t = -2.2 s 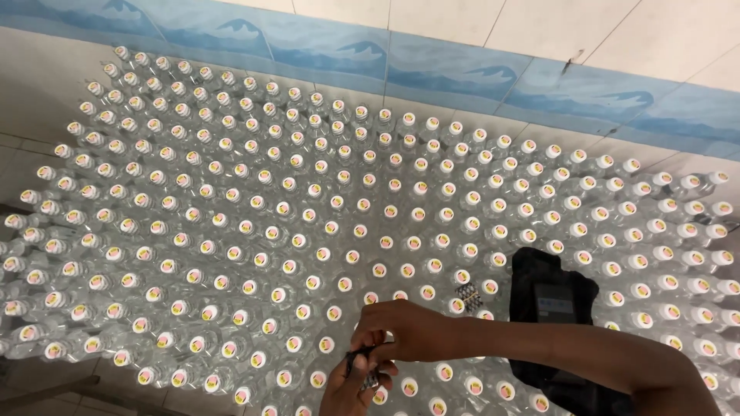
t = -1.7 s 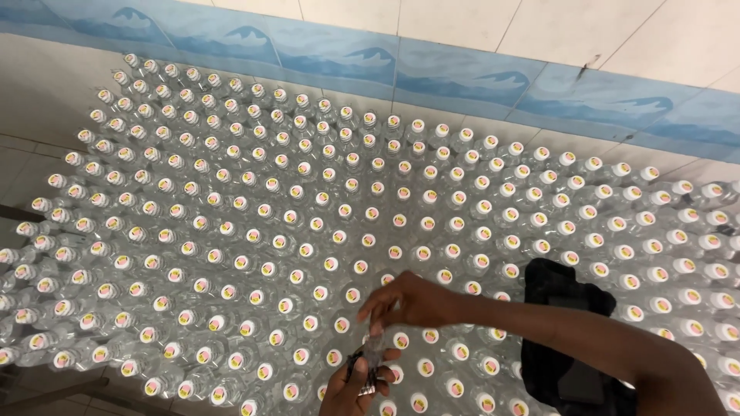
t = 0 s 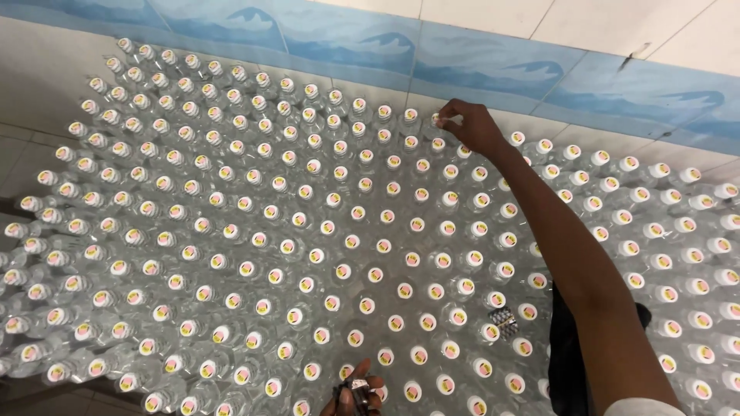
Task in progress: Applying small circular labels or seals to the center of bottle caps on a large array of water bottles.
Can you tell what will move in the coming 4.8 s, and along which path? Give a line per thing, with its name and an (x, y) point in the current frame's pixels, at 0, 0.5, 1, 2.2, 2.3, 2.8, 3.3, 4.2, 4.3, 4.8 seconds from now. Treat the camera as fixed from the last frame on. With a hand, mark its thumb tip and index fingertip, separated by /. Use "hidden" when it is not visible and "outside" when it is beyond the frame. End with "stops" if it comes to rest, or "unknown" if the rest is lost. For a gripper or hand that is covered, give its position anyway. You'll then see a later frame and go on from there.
bundle of black-and-white printed plastic seals: hidden hidden hidden (351, 389) (348, 389) (356, 398) (365, 379) (402, 376) (395, 375) (350, 394)
clear plastic cap seal: hidden hidden hidden hidden hidden hidden hidden (421, 351) (433, 296) (489, 119)
right hand: (440, 123)/(440, 117) (436, 126)/(434, 109) (409, 247)/(391, 233) (458, 114)/(452, 109) (462, 116)/(458, 111) (461, 139)/(467, 117) (463, 139)/(464, 108) (430, 356)/(413, 344) (439, 306)/(430, 300) (492, 116)/(485, 108)

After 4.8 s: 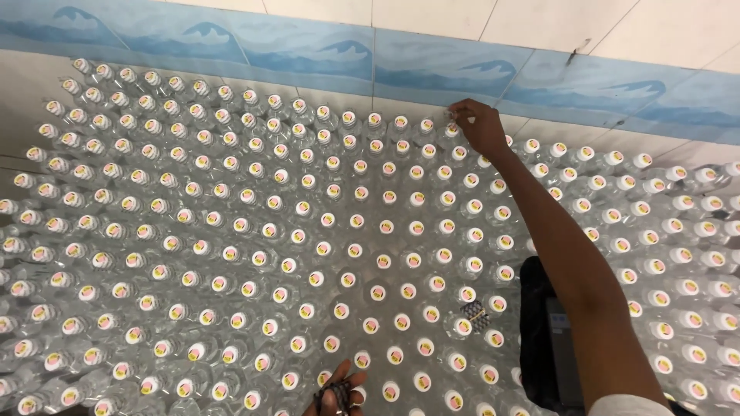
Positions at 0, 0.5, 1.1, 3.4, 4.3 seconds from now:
bundle of black-and-white printed plastic seals: (336, 396) (334, 403) (364, 381) (336, 409) (348, 399)
left hand: (337, 384)/(352, 365) (327, 390)/(341, 372) (352, 365)/(369, 351) (325, 394)/(343, 376) (340, 383)/(357, 365)
right hand: (457, 113)/(449, 106) (455, 138)/(460, 128) (415, 237)/(417, 230) (432, 156)/(430, 148) (434, 169)/(424, 143)

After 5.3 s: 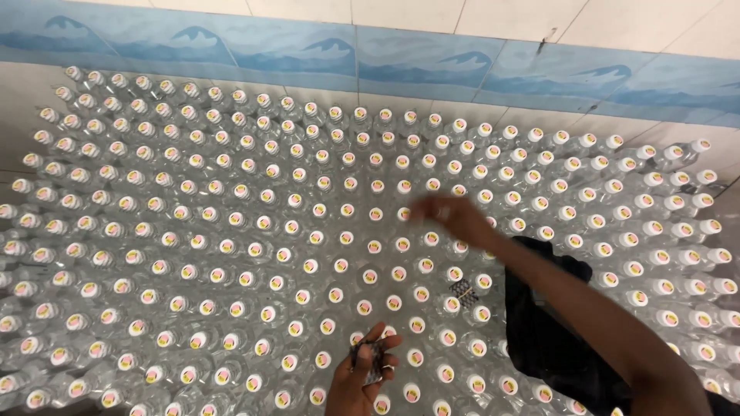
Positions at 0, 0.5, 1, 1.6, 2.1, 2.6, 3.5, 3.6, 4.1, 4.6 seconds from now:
bundle of black-and-white printed plastic seals: (369, 359) (340, 394) (352, 384) (389, 360) (382, 370) (349, 395) (342, 401) (343, 396) (361, 372) (369, 378)
clear plastic cap seal: (410, 216) (446, 140) (443, 143) (436, 145) (436, 145) hidden hidden hidden hidden hidden
clear plastic cap seal: hidden hidden hidden (389, 346) (385, 351) (399, 148) (399, 159) (400, 166) stops
clear plastic cap seal: hidden hidden hidden hidden hidden hidden hidden hidden (356, 357) (368, 366)
left hand: (364, 349)/(378, 331) (334, 372)/(350, 353) (341, 370)/(359, 353) (389, 352)/(407, 336) (381, 362)/(399, 352) (344, 385)/(358, 364) (335, 391)/(350, 372) (337, 384)/(351, 365) (358, 360)/(374, 345) (371, 372)/(388, 358)
right hand: (422, 218)/(416, 218) (442, 140)/(440, 131) (445, 154)/(446, 138) (401, 346)/(391, 331) (394, 351)/(377, 338) (399, 148)/(396, 140) (399, 175)/(394, 149) (400, 174)/(394, 148) (367, 365)/(350, 353) (376, 373)/(366, 357)

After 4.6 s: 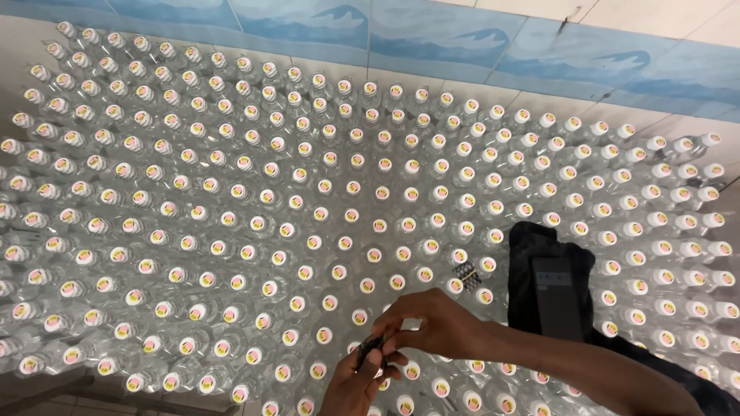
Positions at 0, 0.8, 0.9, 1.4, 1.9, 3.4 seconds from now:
bundle of black-and-white printed plastic seals: (370, 352) (336, 370) (331, 374) (314, 382) (314, 376) (411, 364)
clear plastic cap seal: (377, 337) (444, 131) (443, 134) (447, 136) (441, 140) (441, 145)
left hand: (373, 346)/(389, 333) (332, 363)/(345, 341) (326, 368)/(340, 345) (308, 373)/(322, 349) (309, 368)/(323, 345) (415, 355)/(437, 340)
right hand: (382, 345)/(373, 329) (442, 124)/(438, 117) (440, 129)/(437, 122) (436, 148)/(443, 124) (440, 151)/(433, 138) (423, 362)/(411, 345)

